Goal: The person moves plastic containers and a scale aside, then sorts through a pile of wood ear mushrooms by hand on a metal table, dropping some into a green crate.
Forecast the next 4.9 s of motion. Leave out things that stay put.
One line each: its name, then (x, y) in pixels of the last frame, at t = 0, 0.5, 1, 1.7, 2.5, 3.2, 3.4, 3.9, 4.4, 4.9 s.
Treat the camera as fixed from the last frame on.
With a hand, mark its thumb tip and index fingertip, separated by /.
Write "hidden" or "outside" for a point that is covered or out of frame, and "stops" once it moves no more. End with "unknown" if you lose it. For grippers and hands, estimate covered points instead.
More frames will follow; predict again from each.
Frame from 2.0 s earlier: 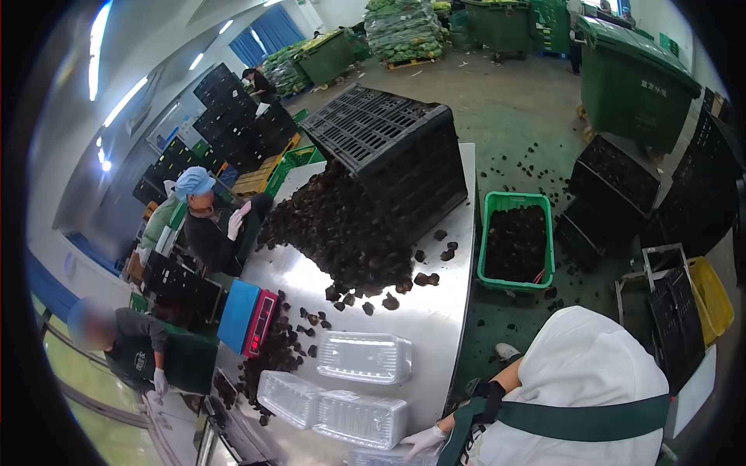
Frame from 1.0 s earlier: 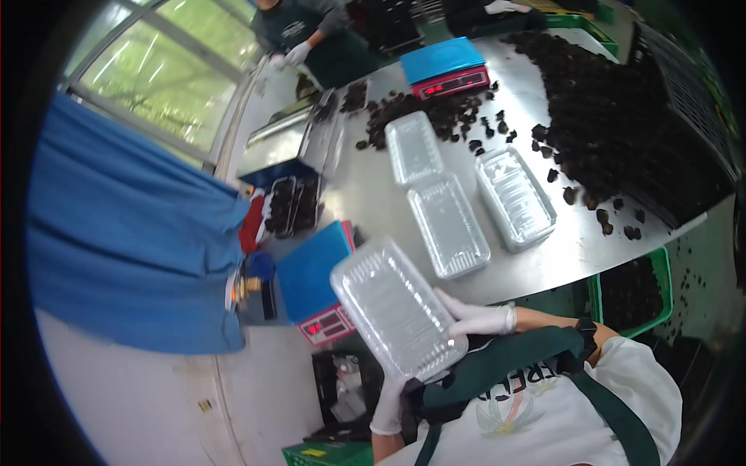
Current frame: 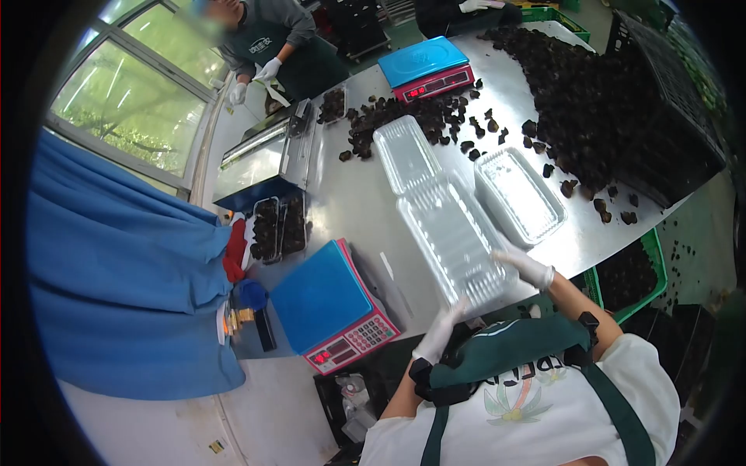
stack of clear plastic trays: (452, 242) (408, 264) (408, 264) (408, 264) (408, 264) (408, 264) (411, 280) (378, 206) (358, 181) (358, 181)
stack of clear plastic trays: (462, 250) (439, 260) (439, 260) (439, 260) (439, 260) (439, 260) (448, 267) (409, 200) (388, 208) (388, 208)
stack of clear plastic trays: (519, 196) (519, 196) (519, 196) (433, 113) (389, 136) (302, 163) stops
stack of clear plastic trays: (407, 154) (407, 154) (407, 154) (403, 151) (399, 147) (329, 154) (330, 140) (330, 140) hidden hidden
left hand: (459, 297)/(467, 292) (326, 231)/(333, 224) (509, 177)/(473, 200) (415, 122)/(422, 132) (373, 155)/(366, 168) (413, 312)/(386, 306) (425, 328)/(418, 325) (379, 243)/(395, 238) (461, 222)/(457, 215) (617, 303)/(631, 266)
right hand: (490, 256)/(484, 232) (477, 193)/(475, 185) (540, 192)/(531, 189) (455, 112)/(446, 110) (407, 144)/(409, 131) (319, 159)/(331, 157) (393, 186)/(388, 188) (428, 224)/(425, 208) (416, 210)/(414, 203) (590, 289)/(586, 283)

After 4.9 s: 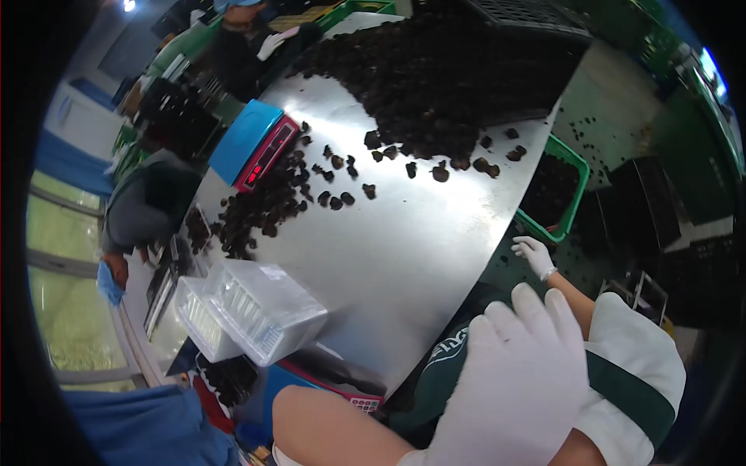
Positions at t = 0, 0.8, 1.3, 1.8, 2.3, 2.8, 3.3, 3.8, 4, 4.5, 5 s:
red plastic stool: hidden hidden hidden hidden hidden (532, 323) (536, 325) (517, 314) (515, 301) (510, 304) (523, 282)
left hand: (534, 355)/(535, 307) (695, 86)/(678, 68) (654, 81)/(639, 42) (653, 79)/(641, 56) (615, 108)/(620, 104) (515, 233)/(502, 202) (505, 231)/(501, 197) (509, 229)/(505, 198) (513, 227)/(508, 196) (512, 225)/(505, 198) (503, 234)/(496, 203)
right hand: (520, 243)/(512, 241) (564, 276)/(561, 278) (580, 257)/(576, 262) (564, 276)/(561, 280) (565, 272)/(561, 276) (541, 317)/(538, 320) (527, 333)/(525, 343) (516, 330)/(515, 336) (519, 314)/(517, 317) (533, 315)/(525, 325) (537, 275)/(531, 291)

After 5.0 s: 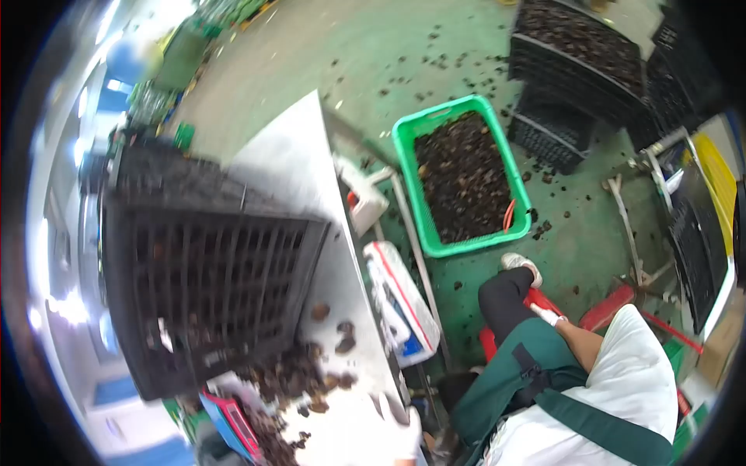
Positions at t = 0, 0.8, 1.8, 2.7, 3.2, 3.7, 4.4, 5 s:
black slatted plastic crate: (204, 274) (204, 274) (204, 274) (204, 274) (217, 245) (247, 153) (247, 245) (247, 245)
red plastic stool: (519, 326) (488, 408) hidden hidden hidden hidden hidden hidden
left hand: (416, 413)/(380, 397) (408, 406)/(378, 397) (411, 406)/(384, 388) (409, 407)/(380, 396) (411, 406)/(381, 392) (412, 406)/(383, 390) (389, 422)/(373, 412) (321, 419)/(300, 409)
right hand: (529, 306)/(538, 314) (456, 317)/(448, 321) (428, 336)/(438, 328) (289, 207)/(284, 188) (280, 150)/(299, 160) (293, 67)/(314, 82) (339, 315)/(320, 296) (345, 412)/(322, 402)

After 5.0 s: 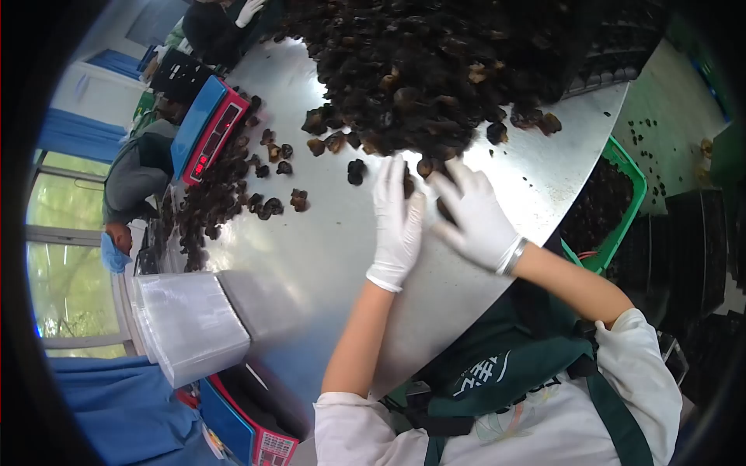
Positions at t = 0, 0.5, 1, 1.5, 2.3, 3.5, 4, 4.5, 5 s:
large brown wood ear mushroom: hidden hidden hidden hidden hidden hidden (400, 227) (400, 227) (408, 261)
bunch of wood ear mushrooms: hidden hidden hidden hidden (299, 237) (292, 224) (288, 227) (298, 241) (298, 241)
left hand: (425, 195)/(399, 159) (358, 234)/(353, 218) (282, 198)/(275, 179) (362, 245)/(364, 211) (446, 280)/(448, 254) (372, 237)/(376, 206) (341, 264)/(343, 249) (387, 245)/(373, 202) (405, 293)/(410, 271)
right hand: (440, 221)/(435, 183) (417, 196)/(399, 162) (438, 208)/(426, 181) (414, 187)/(401, 177) (389, 155)/(373, 137) (401, 224)/(396, 218) (604, 142)/(613, 120) (438, 209)/(439, 173) (434, 172)/(426, 170)

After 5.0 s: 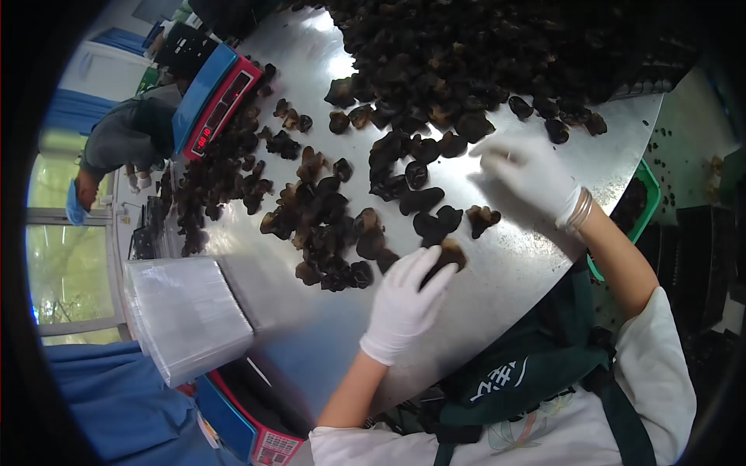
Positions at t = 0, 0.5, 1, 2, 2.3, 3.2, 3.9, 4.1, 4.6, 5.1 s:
large brown wood ear mushroom: (446, 257) (391, 265) (395, 269) hidden hidden hidden hidden hidden hidden hidden
small dark wood ear mushroom: (450, 218) (516, 181) hidden hidden hidden hidden hidden hidden hidden hidden
bunch of wood ear mushrooms: (321, 227) (321, 227) (321, 227) (321, 227) (310, 218) (301, 218) (313, 216) (295, 238) (315, 234) (317, 236)
left hand: (440, 293)/(449, 270) (369, 294)/(363, 262) (392, 285)/(385, 261) (439, 300)/(429, 269) (356, 253)/(345, 240) (335, 274)/(320, 237) (303, 255)/(286, 228) (409, 235)/(394, 188) (356, 272)/(354, 247) (340, 278)/(330, 253)
right hand: (487, 161)/(477, 158) (511, 197)/(505, 183) (507, 234)/(497, 196) (629, 185)/(639, 158) (417, 159)/(410, 103) (435, 115)/(429, 85) (420, 86)/(409, 66) (408, 129)/(400, 117) (488, 183)/(498, 166) (478, 166)/(466, 163)

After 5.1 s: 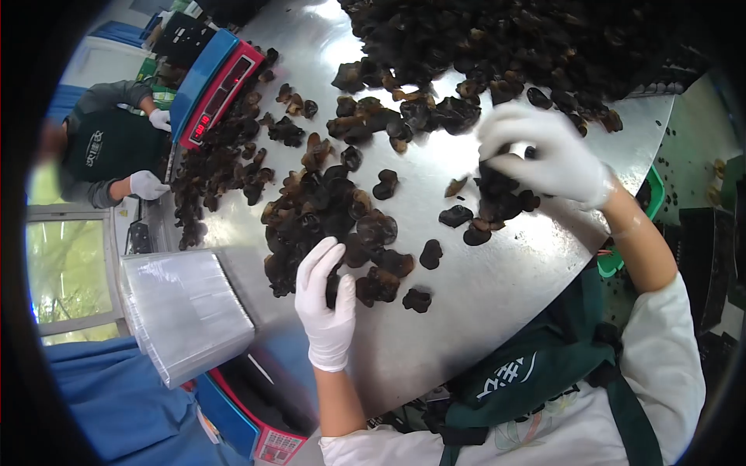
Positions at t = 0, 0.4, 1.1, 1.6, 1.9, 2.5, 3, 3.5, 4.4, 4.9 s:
small dark wood ear mushroom: hidden hidden hidden hidden (487, 239) (599, 163) hidden hidden hidden hidden
bunch of wood ear mushrooms: (324, 224) (324, 224) (324, 224) (324, 224) (324, 224) (324, 224) (320, 221) (313, 218) (261, 187) (236, 164)
left hand: (350, 274)/(339, 247) (363, 283)/(356, 257) (399, 291)/(398, 264) (393, 316)/(349, 284) (412, 305)/(414, 273) (392, 278)/(381, 245) (342, 287)/(334, 261) (305, 249)/(273, 208) (344, 223)/(343, 199) (213, 191)/(197, 172)
right hand: (502, 159)/(490, 154) (608, 167)/(598, 136) (630, 176)/(634, 149) (497, 283)/(482, 275) (476, 293)/(455, 274) (594, 172)/(602, 142) (476, 247)/(458, 212) (327, 230)/(303, 192) (271, 167)/(247, 141) (408, 70)/(403, 39)

